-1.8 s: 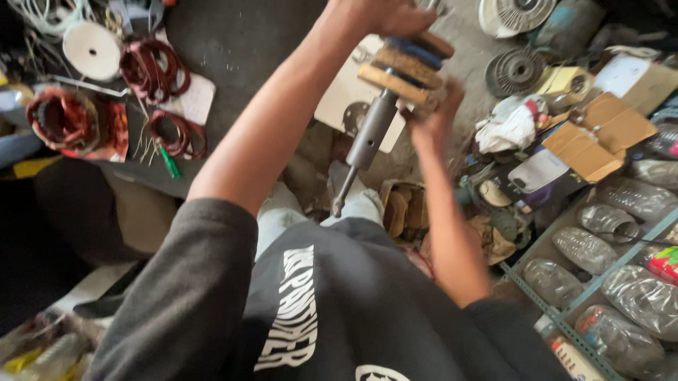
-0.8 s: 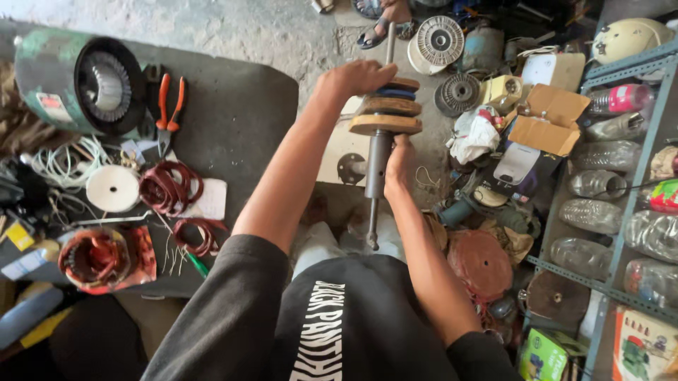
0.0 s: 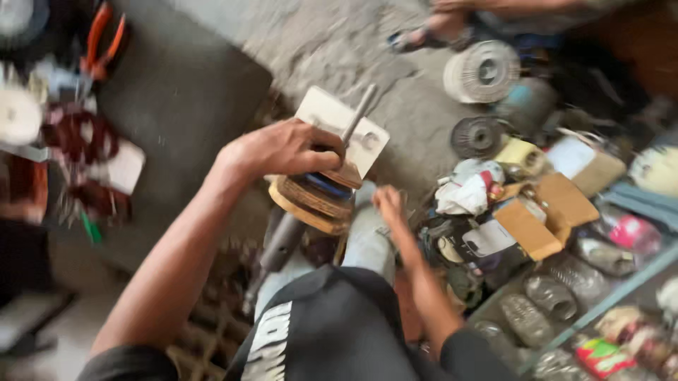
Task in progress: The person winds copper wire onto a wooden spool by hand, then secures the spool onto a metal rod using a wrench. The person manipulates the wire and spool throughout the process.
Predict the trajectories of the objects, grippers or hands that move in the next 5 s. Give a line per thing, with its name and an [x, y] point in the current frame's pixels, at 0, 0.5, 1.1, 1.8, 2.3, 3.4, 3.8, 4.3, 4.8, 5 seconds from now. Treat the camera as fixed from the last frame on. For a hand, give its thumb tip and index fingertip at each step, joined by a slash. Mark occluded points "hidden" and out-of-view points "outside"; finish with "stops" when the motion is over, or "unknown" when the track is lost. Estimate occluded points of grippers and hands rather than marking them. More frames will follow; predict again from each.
stacked wooden spool with blue disc: [318, 193] [345, 194] [356, 213] [362, 249] [372, 242] [374, 242] [376, 243] [375, 247] [376, 245] [382, 246]
metal rod with crank handle: [288, 233] [311, 216] [322, 289] [365, 339] stops
small metal nut: hidden hidden [421, 147] [393, 157] hidden [405, 133] [408, 151] [408, 151] [406, 142] [411, 145]
left hand: [313, 152]/[331, 151] [347, 157]/[348, 156] [361, 182]/[363, 181] [363, 224]/[366, 211] [379, 217]/[381, 199] [381, 212]/[381, 205] [379, 212]/[379, 206] [378, 214]/[381, 210] [380, 216]/[379, 206] [385, 215]/[383, 203]
right hand: [374, 185]/[370, 191] [358, 159]/[349, 150] [433, 136]/[416, 143] [380, 152]/[386, 159] [390, 199]/[383, 193] [394, 119]/[418, 130] [454, 144]/[419, 155] [446, 120]/[409, 134] [441, 125]/[414, 142] [436, 118]/[410, 139]

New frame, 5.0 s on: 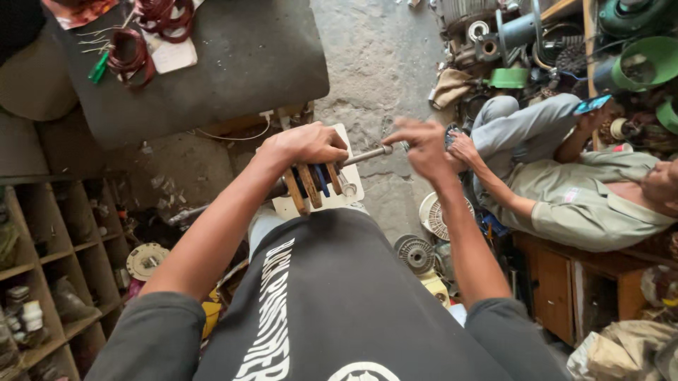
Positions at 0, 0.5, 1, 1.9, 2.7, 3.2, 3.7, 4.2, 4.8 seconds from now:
stacked wooden spool with blue disc: [312, 181] [310, 195] [312, 190] [317, 175] stops
small metal nut: [387, 149] [382, 161] [377, 160] [376, 146] [368, 148] [370, 153] [370, 152] [367, 150] [359, 153]
right hand: [413, 150]/[389, 146] [410, 154]/[386, 149] [405, 149]/[380, 146] [386, 143]/[379, 141] [387, 123]/[376, 128] [387, 125]/[376, 133] [392, 121]/[381, 135] [391, 110]/[377, 133] [384, 99]/[369, 135]

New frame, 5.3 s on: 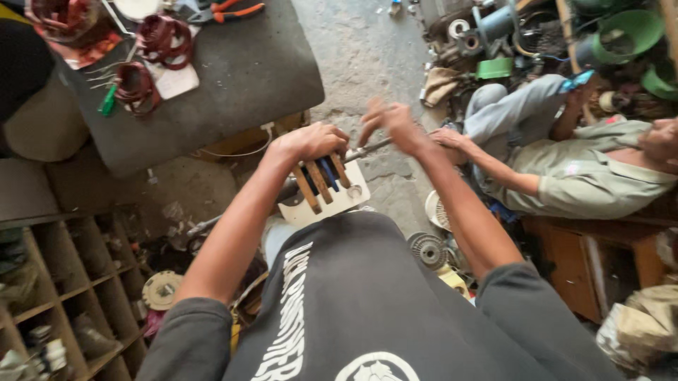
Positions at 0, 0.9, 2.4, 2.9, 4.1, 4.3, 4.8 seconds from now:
small metal nut: [360, 151] [355, 160] [349, 158] [352, 162] [347, 158] stops
left hand: [337, 152]/[342, 155] [343, 142]/[340, 145] [343, 142]/[343, 143] [338, 145]/[340, 141] [338, 143]/[338, 135] [334, 134]/[335, 135] [326, 131]/[328, 143]
right hand: [375, 109]/[365, 130] [366, 115]/[353, 133] [364, 149]/[358, 154] [363, 160]/[354, 151] [363, 158]/[349, 155] [363, 163]/[351, 150] [352, 166]/[346, 154]

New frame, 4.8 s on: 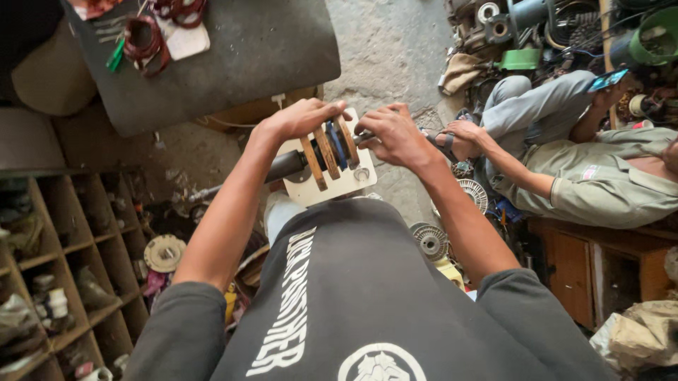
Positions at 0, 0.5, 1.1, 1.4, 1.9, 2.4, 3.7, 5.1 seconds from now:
stacked wooden spool with blue disc: [329, 150] [337, 146] [328, 151] [322, 147] [321, 148] [326, 153] [335, 165] [335, 165]
metal rod with crank handle: [290, 163] [290, 163] [290, 163] [290, 163] [284, 162] [241, 178] [271, 192] [302, 177]
small metal nut: [359, 139] [360, 139] [347, 144] [344, 145] [339, 146] [333, 147] [333, 147] [364, 152]
steel open-ended wrench: [359, 171] [359, 171] [359, 171] [359, 171] [359, 171] [359, 171] [359, 171] [385, 183]
left hand: [343, 106]/[343, 119] [343, 101]/[342, 118] [296, 114]/[311, 123] [282, 156]/[280, 143] [294, 171]/[287, 149] [314, 208]/[282, 131] [183, 223]/[190, 214] [231, 215]/[226, 195]
right hand: [365, 146]/[360, 134] [364, 140]/[366, 140] [351, 141]/[344, 132] [321, 159]/[311, 113] [312, 167]/[301, 120] [358, 144]/[351, 124] [337, 179]/[340, 182] [389, 199]/[392, 199]

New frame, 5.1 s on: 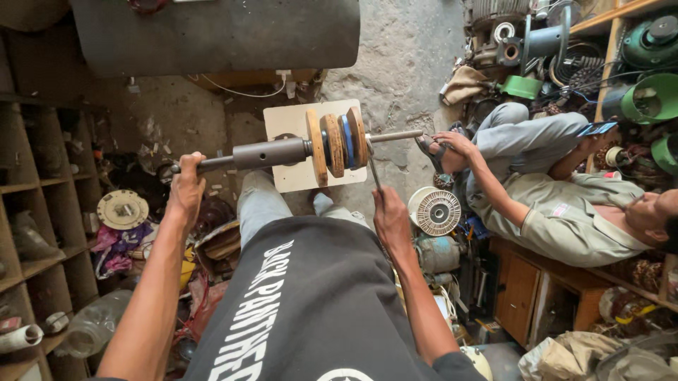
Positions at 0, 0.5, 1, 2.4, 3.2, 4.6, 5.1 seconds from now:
stacked wooden spool with blue disc: [337, 144] [337, 144] [337, 144] [337, 144] [330, 140] [326, 122] [330, 112]
metal rod with crank handle: [286, 151] [280, 148] [274, 156] [281, 153] [278, 144] [276, 128] [278, 121]
small metal nut: [369, 140] [344, 134] [350, 140] hidden [369, 135] [345, 101] [348, 88]
steel open-ended wrench: [375, 175] [384, 172] [353, 84] hidden [371, 179] [379, 72] [370, 40]
left hand: [199, 178]/[197, 155] [187, 156]/[194, 168] [188, 185]/[187, 164] [186, 171]/[184, 150] [184, 201]/[192, 212] [182, 191]/[180, 209] [190, 171]/[196, 186]
right hand: [375, 191]/[378, 192] [399, 198]/[401, 175] [345, 22]/[354, 35] [357, 18]/[366, 32] [378, 168]/[364, 186] [401, 26]/[407, 12] outside

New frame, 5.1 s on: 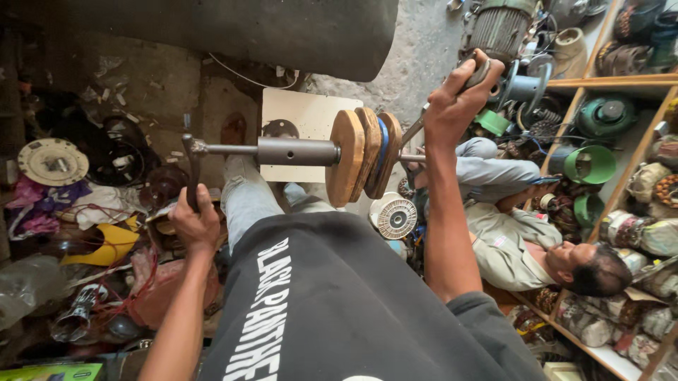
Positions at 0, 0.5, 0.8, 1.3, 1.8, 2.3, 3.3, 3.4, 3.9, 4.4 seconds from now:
stacked wooden spool with blue disc: [363, 155] [368, 151] [371, 155] [366, 155] [360, 241] [346, 221] [354, 224] [360, 215] [389, 160] hidden
metal rod with crank handle: [310, 152] [315, 150] [317, 152] [312, 152] [301, 244] [293, 220] [295, 230] [301, 219] [341, 159] hidden
small metal nut: [400, 156] hidden hidden hidden [391, 269] [391, 269] hidden hidden hidden hidden
steel open-ended wrench: [432, 109] [432, 95] [428, 92] [449, 115] [501, 264] [447, 271] [343, 211] [344, 205] [350, 163] hidden
left hand: [202, 184]/[201, 197] [206, 158]/[209, 169] [203, 151]/[209, 158] [214, 172]/[214, 184] [92, 256]/[120, 211] [173, 239]/[191, 232] [193, 236]/[180, 219] [199, 229]/[185, 213] [235, 194]/[223, 174] [270, 197]/[262, 194]
right hand: [471, 61]/[470, 57] [453, 45]/[453, 47] [442, 49]/[444, 49] [495, 81]/[498, 68] [560, 311]/[571, 303] [440, 316]/[437, 302] [335, 219]/[348, 206] [337, 217]/[349, 205] [317, 207]/[319, 201] [266, 154]/[269, 155]

